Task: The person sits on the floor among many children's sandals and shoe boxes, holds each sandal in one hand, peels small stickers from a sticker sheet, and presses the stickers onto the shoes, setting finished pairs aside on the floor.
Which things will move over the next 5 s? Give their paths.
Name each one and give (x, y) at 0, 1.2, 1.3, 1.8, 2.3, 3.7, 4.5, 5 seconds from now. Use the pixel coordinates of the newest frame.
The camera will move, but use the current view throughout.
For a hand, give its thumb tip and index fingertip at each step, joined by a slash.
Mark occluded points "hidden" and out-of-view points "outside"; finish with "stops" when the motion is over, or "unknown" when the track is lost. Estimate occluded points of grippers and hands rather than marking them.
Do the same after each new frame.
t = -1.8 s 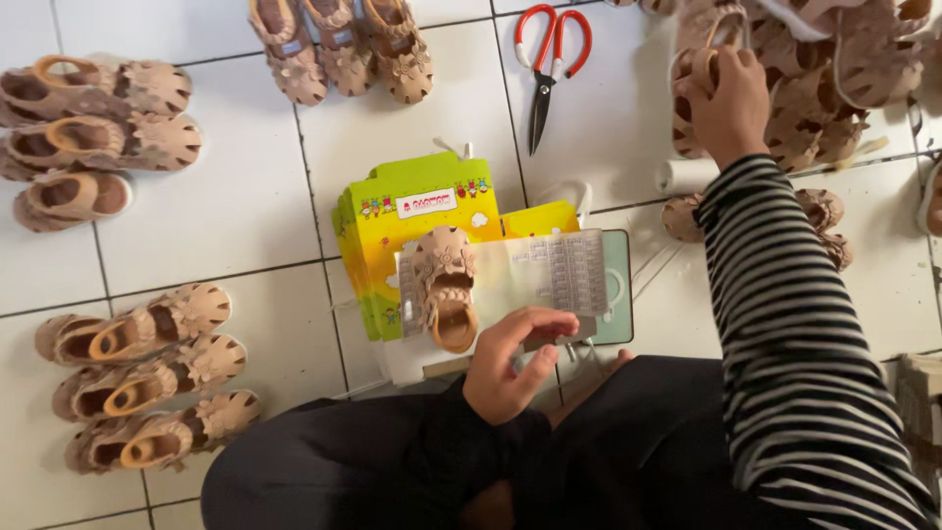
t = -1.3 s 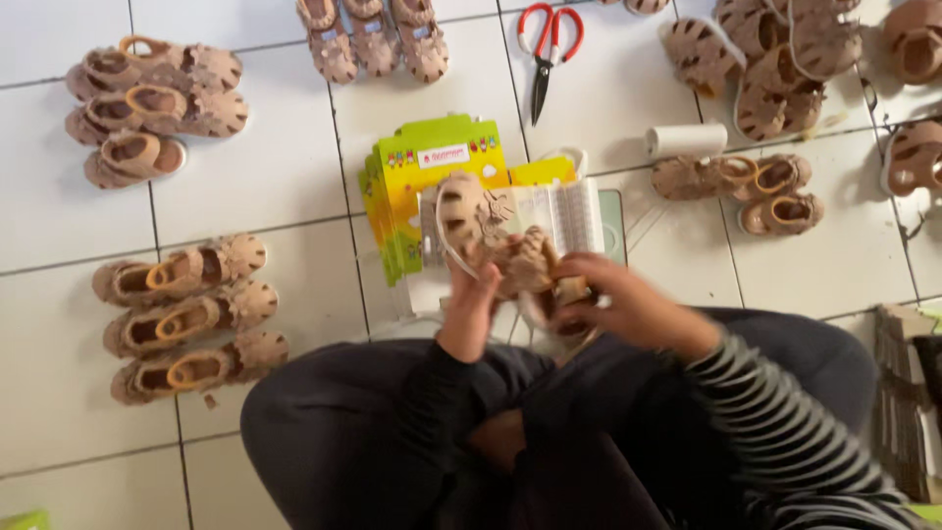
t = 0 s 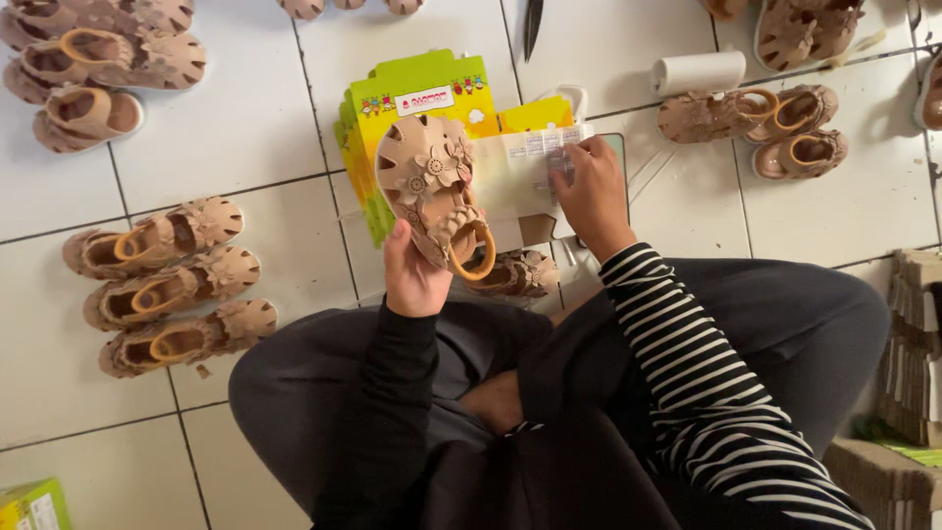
tan child's sandal with flowers: (434, 191) (439, 196) (442, 195) (506, 183) (499, 190) (498, 190) (495, 207) (480, 211)
left hand: (398, 224)/(431, 182) (410, 226)/(441, 184) (412, 226)/(442, 185) (476, 196)/(496, 181) (468, 203)/(493, 179) (465, 203)/(495, 176) (446, 201)/(518, 194) (428, 212)/(480, 181)
right hand: (555, 176)/(564, 152) (590, 164)/(581, 131) (588, 166)/(580, 130) (578, 165)/(568, 127) (562, 160)/(571, 143) (559, 169)/(556, 153) (550, 165)/(551, 156) (520, 242)/(495, 223)

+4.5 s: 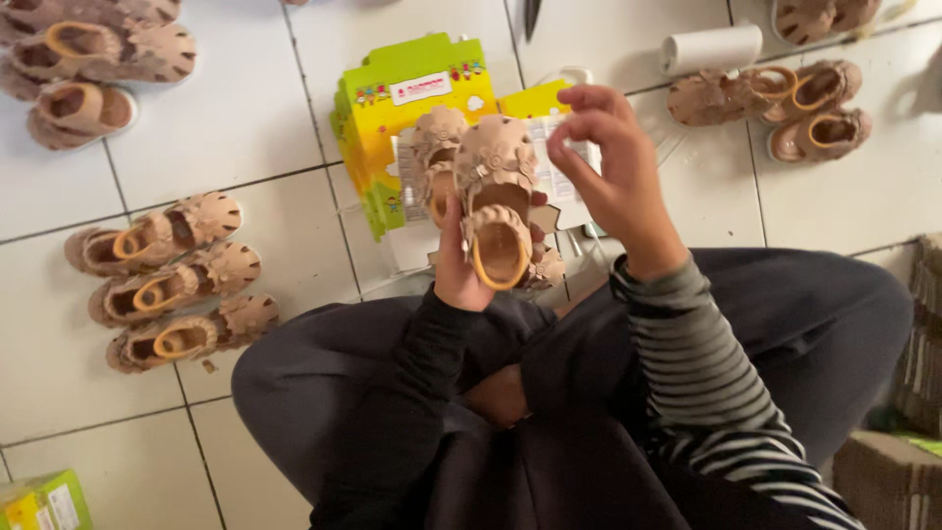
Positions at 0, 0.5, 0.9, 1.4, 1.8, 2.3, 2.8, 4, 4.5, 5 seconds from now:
tan child's sandal with flowers: (496, 199) (470, 215) (468, 217) (469, 218) (464, 209) (459, 214) (458, 216) (448, 225) (436, 215) (385, 26)
left hand: (445, 194)/(519, 185) (427, 205)/(480, 173) (427, 206)/(486, 174) (427, 208)/(486, 177) (421, 198)/(474, 172) (419, 202)/(487, 180) (417, 205)/(483, 180) (401, 205)/(471, 177) (398, 194)/(463, 168) (337, 144)/(353, 106)
right hand: (552, 155)/(554, 146) (521, 238)/(495, 218) (503, 242)/(493, 219) (512, 241)/(488, 219) (526, 226)/(484, 204) (518, 229)/(487, 213) (521, 226)/(493, 217) (517, 230)/(485, 237) (490, 231)/(450, 219) (494, 26)/(477, 50)

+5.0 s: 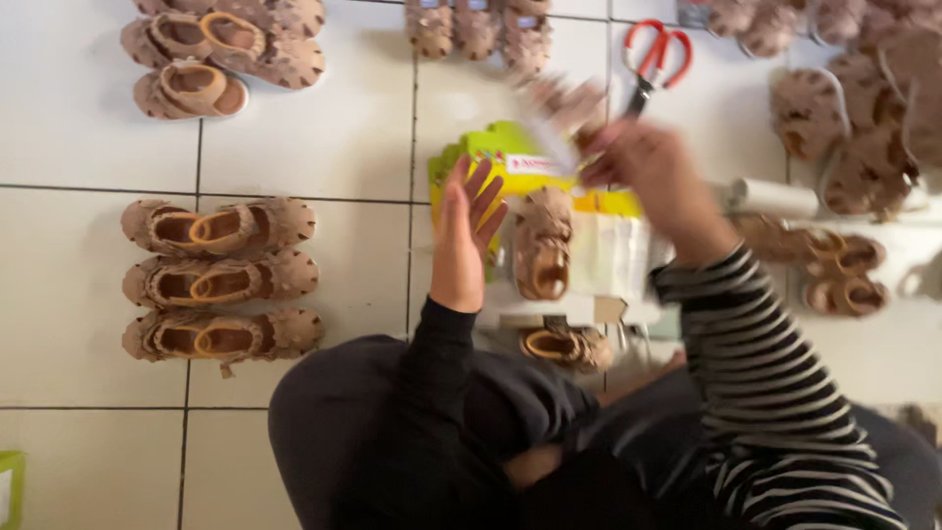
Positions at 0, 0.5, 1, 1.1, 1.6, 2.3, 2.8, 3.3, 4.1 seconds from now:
tan child's sandal with flowers: (559, 118) outside outside outside outside stops
tan child's sandal with flowers: (565, 347) (565, 347) (565, 347) (565, 347) (565, 349) (627, 312) (562, 312) (556, 299) (564, 302)
left hand: (453, 194)/(467, 162) (401, 182)/(423, 158) (397, 176)/(436, 153) (400, 187)/(440, 164) (447, 245)/(469, 241) (582, 343)/(587, 301) (522, 318)/(570, 270) (521, 301)/(571, 257) (514, 286)/(582, 271)
right hand: (616, 134)/(594, 148) (591, 0)/(598, 5) (652, 221)/(649, 211) (629, 302)/(621, 286) (592, 354)/(586, 342) (636, 300)/(613, 275) (624, 274)/(622, 256) (606, 276)/(618, 266) (613, 335)/(603, 324)

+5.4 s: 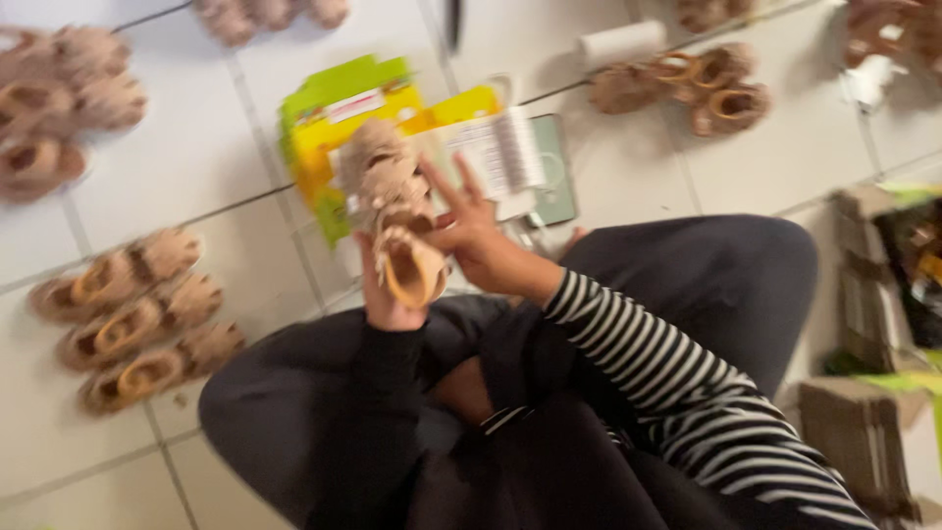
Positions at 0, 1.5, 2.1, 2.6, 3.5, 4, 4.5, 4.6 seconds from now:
tan child's sandal with flowers: (405, 233) (176, 144) (152, 132) (126, 131) (98, 124) (82, 105) stops
left hand: (351, 233)/(406, 207) (86, 265)/(99, 239) (83, 286)/(88, 258) (80, 284)/(81, 255) (98, 279)/(106, 254) (133, 247)/(134, 228) (144, 249)/(134, 235) (154, 239)/(148, 225)
right hand: (440, 236)/(413, 239) (138, 134)/(157, 128) (170, 138)/(133, 123) (143, 158)/(116, 137) (95, 138)/(91, 121) unknown

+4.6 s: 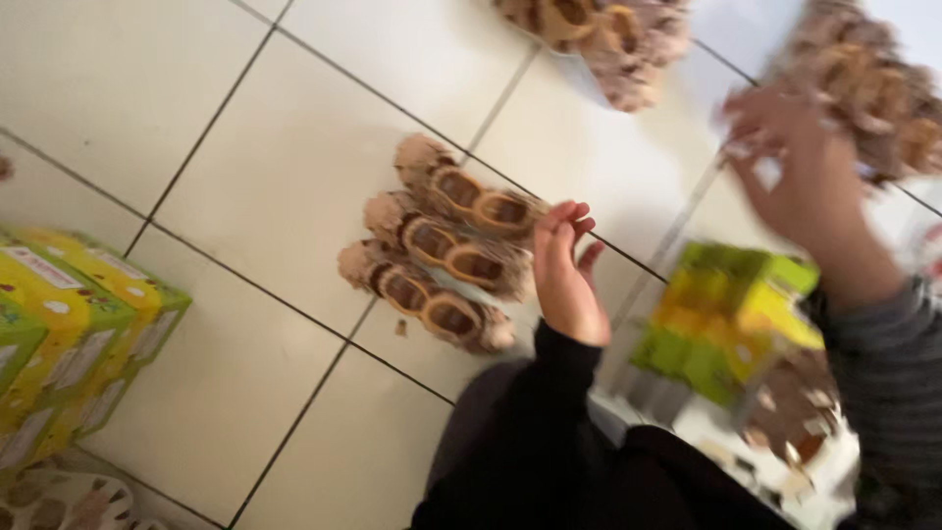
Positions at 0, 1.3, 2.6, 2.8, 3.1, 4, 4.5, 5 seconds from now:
tan child's sandal with flowers: hidden outside (820, 438) (820, 435) (784, 419) (765, 419) (755, 410) (760, 420)
left hand: (567, 227)/(574, 212) (756, 435)/(751, 437) (775, 458)/(815, 418) (781, 463)/(808, 413) (777, 455)/(787, 393) (740, 399)/(781, 415) (723, 394)/(761, 397) (736, 406)/(770, 403)
right hand: (730, 154)/(731, 116) outside (773, 492)/(782, 466) (796, 460)/(805, 441) (792, 410)/(816, 393) (849, 506)/(863, 488) (835, 498)/(827, 479) (831, 487)/(828, 473)

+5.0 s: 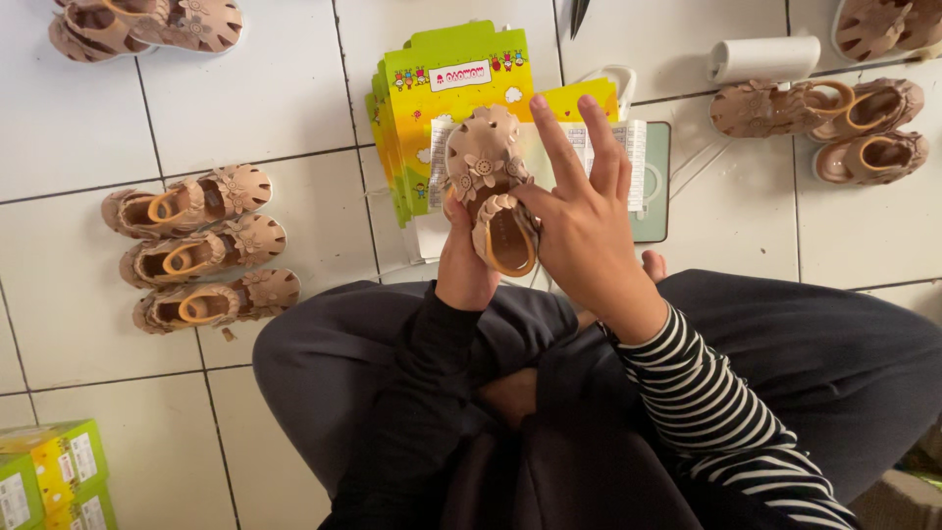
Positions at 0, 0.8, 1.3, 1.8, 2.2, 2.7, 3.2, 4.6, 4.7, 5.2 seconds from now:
tan child's sandal with flowers: (490, 194) (499, 192) (496, 191) (495, 191) (500, 193) (504, 213) (460, 221) (750, 173) (744, 153) (760, 157)
left hand: (448, 201)/(498, 173) (458, 200)/(512, 177) (456, 199)/(508, 176) (454, 198)/(504, 174) (457, 199)/(508, 178) (464, 206)/(517, 189) (418, 220)/(473, 181) (391, 205)/(435, 181) (395, 207)/(436, 183) (413, 227)/(454, 195)
right hand: (526, 207)/(519, 198) (543, 205)/(524, 195) (540, 202)/(524, 194) (537, 202)/(516, 190) (530, 212)/(531, 208) (517, 233)/(508, 230) (475, 244)/(460, 222) (765, 183)/(781, 179) (765, 181)/(785, 174) (848, 108)/(852, 106)

